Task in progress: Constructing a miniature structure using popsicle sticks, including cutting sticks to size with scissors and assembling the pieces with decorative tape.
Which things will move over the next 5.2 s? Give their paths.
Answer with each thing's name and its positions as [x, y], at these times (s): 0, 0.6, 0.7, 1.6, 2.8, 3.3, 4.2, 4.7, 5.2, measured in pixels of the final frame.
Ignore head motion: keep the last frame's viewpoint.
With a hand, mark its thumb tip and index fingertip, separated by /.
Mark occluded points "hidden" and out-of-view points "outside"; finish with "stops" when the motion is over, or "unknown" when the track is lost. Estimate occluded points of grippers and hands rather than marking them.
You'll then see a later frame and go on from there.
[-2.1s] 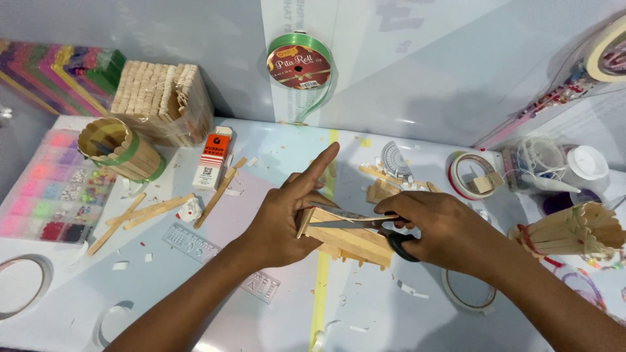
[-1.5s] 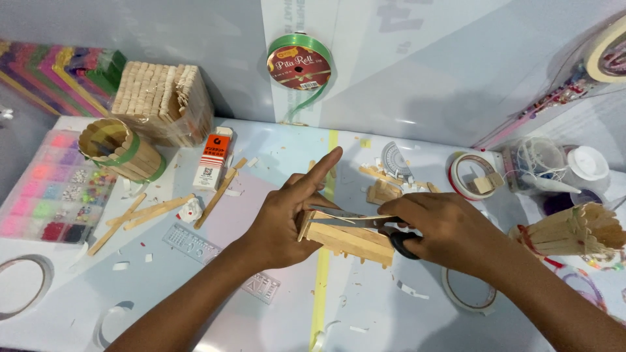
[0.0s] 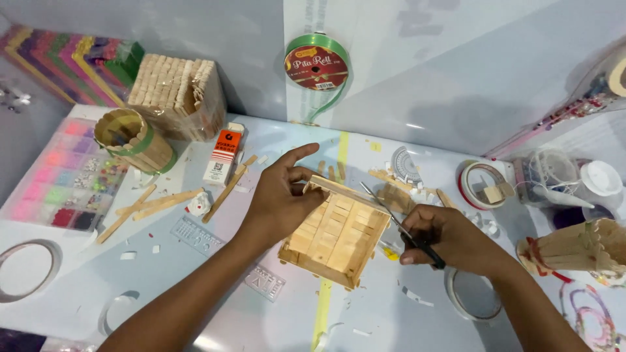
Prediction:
popsicle stick box with red stripes: [335, 233] [334, 232] [334, 232] [330, 222] [341, 242] [336, 226] [336, 225] [344, 237] [343, 244]
black-handled scissors: [402, 228] [397, 230] [397, 230] [415, 226] [361, 200] [410, 225] [402, 257] [383, 239] [382, 237]
left hand: [315, 194]/[311, 147] [315, 196]/[313, 151] [314, 196]/[313, 151] [317, 195]/[331, 163] [340, 206]/[354, 172] [327, 193]/[338, 183] [326, 194]/[335, 186] [336, 205]/[343, 201] [337, 211]/[345, 208]
right hand: [402, 261]/[404, 235] [395, 262]/[399, 244] [398, 263]/[401, 245] [405, 257]/[423, 230] [365, 237]/[374, 207] [414, 258]/[424, 243] [413, 293]/[411, 266] [391, 272]/[401, 254] [388, 273]/[400, 255]

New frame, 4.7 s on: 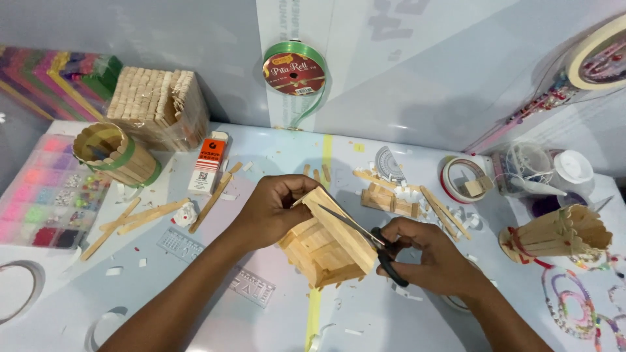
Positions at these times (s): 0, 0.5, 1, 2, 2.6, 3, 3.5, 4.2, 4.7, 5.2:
popsicle stick box with red stripes: [328, 239] [327, 245] [332, 240] [333, 234] [339, 236] stops
black-handled scissors: [368, 238] [365, 236] [362, 230] [364, 223] [369, 223] [375, 220] [372, 222] [360, 219] [358, 214] [368, 199]
left hand: [319, 207]/[325, 203] [321, 213]/[328, 209] [307, 220]/[321, 214] [311, 217]/[319, 206] [312, 219]/[321, 209] [311, 215]/[323, 201] [316, 220]/[326, 209] [326, 221]/[334, 206] [322, 220]/[330, 204] [322, 214]/[332, 192]
right hand: [376, 270]/[385, 252] [374, 271]/[384, 253] [385, 260]/[384, 246] [388, 250]/[393, 236] [394, 249]/[397, 234] [400, 242]/[403, 229] [399, 245]/[399, 232] [387, 249]/[388, 227] [381, 241]/[384, 223] [385, 225]/[392, 226]

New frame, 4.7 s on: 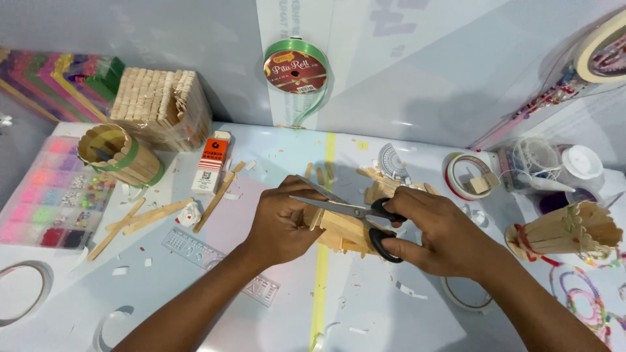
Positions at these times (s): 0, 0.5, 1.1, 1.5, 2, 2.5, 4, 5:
popsicle stick box with red stripes: [345, 231] [342, 231] [325, 221] [313, 213] [304, 201] [323, 201] [280, 160] [270, 157]
black-handled scissors: [361, 212] [371, 197] [380, 198] [361, 198] [346, 215] [349, 232] [336, 204] [362, 180]
left hand: [325, 219]/[332, 202] [324, 212]/[334, 190] [303, 190]/[311, 165] [292, 182]/[296, 157] [281, 172]/[281, 146] [295, 173]/[297, 145] [276, 185]/[282, 173] [260, 181]/[277, 159]
right hand: [383, 239]/[387, 222] [388, 224]/[395, 224] [386, 221]/[387, 226] [377, 226]/[385, 213] [357, 220]/[354, 199] [346, 226]/[351, 216] [355, 230]/[358, 215] [371, 199]/[379, 189]

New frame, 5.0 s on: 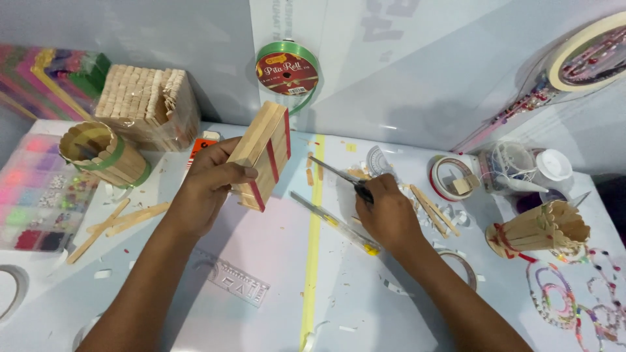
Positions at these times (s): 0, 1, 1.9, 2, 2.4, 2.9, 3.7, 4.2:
popsicle stick box with red stripes: [262, 154] [263, 193] [265, 205] stops
black-handled scissors: [350, 180] [364, 177] [346, 189] [346, 190] [358, 177] [368, 186] stops
short popsicle stick piece: hidden hidden [293, 166] [289, 173] [286, 167] [294, 163] [299, 154] [301, 162]
left hand: [251, 179]/[268, 158] [247, 190]/[253, 174] [293, 176]/[294, 178] [289, 177]/[291, 182] [285, 177]/[286, 184] [286, 174]/[286, 178] [285, 147]/[283, 149] [279, 143]/[281, 142]
right hand: [360, 199]/[367, 189] [391, 184]/[385, 190] [376, 194]/[371, 198] [371, 197]/[367, 200] [376, 203]/[378, 196] [365, 212]/[383, 206] [376, 210]/[387, 207] [376, 208]/[386, 203]

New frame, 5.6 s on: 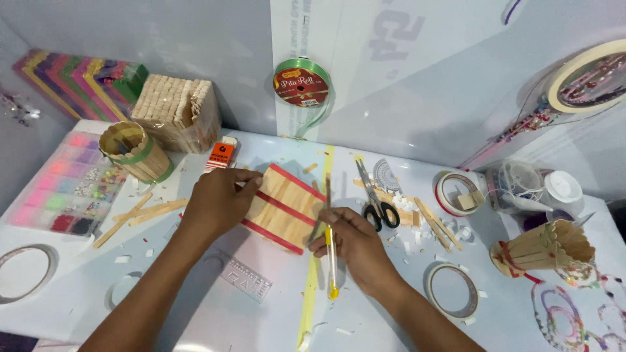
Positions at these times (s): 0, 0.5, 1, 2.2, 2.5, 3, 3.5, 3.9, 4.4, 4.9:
popsicle stick box with red stripes: [283, 207] [341, 233] [342, 246] [333, 226] [333, 226] [333, 221] [337, 222] [341, 228] [360, 236] [369, 226]
yellow and clear utility knife: [330, 240] [386, 260] [404, 266] [410, 239] [400, 247] [396, 234] [395, 234] [391, 235] [413, 241] [436, 250]
left hand: [256, 180]/[263, 179] [341, 221]/[346, 200] [354, 237]/[366, 229] [341, 211]/[343, 196] [341, 208]/[336, 194] [340, 207]/[333, 190] [343, 212]/[340, 188] [340, 212]/[348, 193] [357, 233]/[365, 218] [369, 248]/[365, 221]
right hand: [325, 215]/[319, 219] [386, 241]/[384, 243] [401, 242]/[380, 240] [416, 234]/[405, 219] [405, 238]/[401, 214] [396, 238]/[382, 241] [395, 248]/[387, 218] [378, 243]/[375, 220] [369, 252]/[376, 214] [394, 246]/[403, 221]

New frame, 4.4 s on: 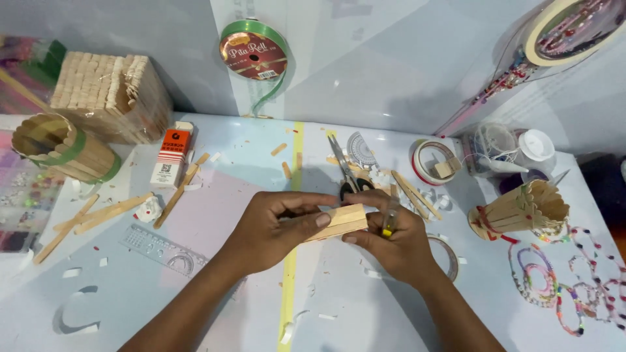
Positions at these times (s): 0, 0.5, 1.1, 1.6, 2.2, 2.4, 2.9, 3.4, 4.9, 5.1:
popsicle stick box with red stripes: [331, 223] [338, 212] [335, 210] [324, 202] [325, 202] [324, 202] [326, 202] [327, 203] [331, 205] [331, 205]
yellow and clear utility knife: [389, 220] [413, 228] [407, 220] [382, 232] [380, 253] [381, 256] [367, 270] [364, 271] stops
left hand: [327, 220]/[336, 201] [340, 235]/[334, 207] [338, 226]/[332, 205] [331, 214]/[316, 189] [331, 215]/[317, 194] [331, 215]/[317, 193] [333, 217]/[320, 193] [333, 217]/[320, 193] [330, 222]/[326, 195] [332, 221]/[326, 194]
right hand: [344, 236]/[348, 195] [370, 227]/[378, 200] [368, 227]/[385, 174] [381, 212]/[370, 203] [373, 211]/[359, 207] [373, 212]/[358, 209] [353, 226]/[337, 228] [350, 228]/[336, 230] stops

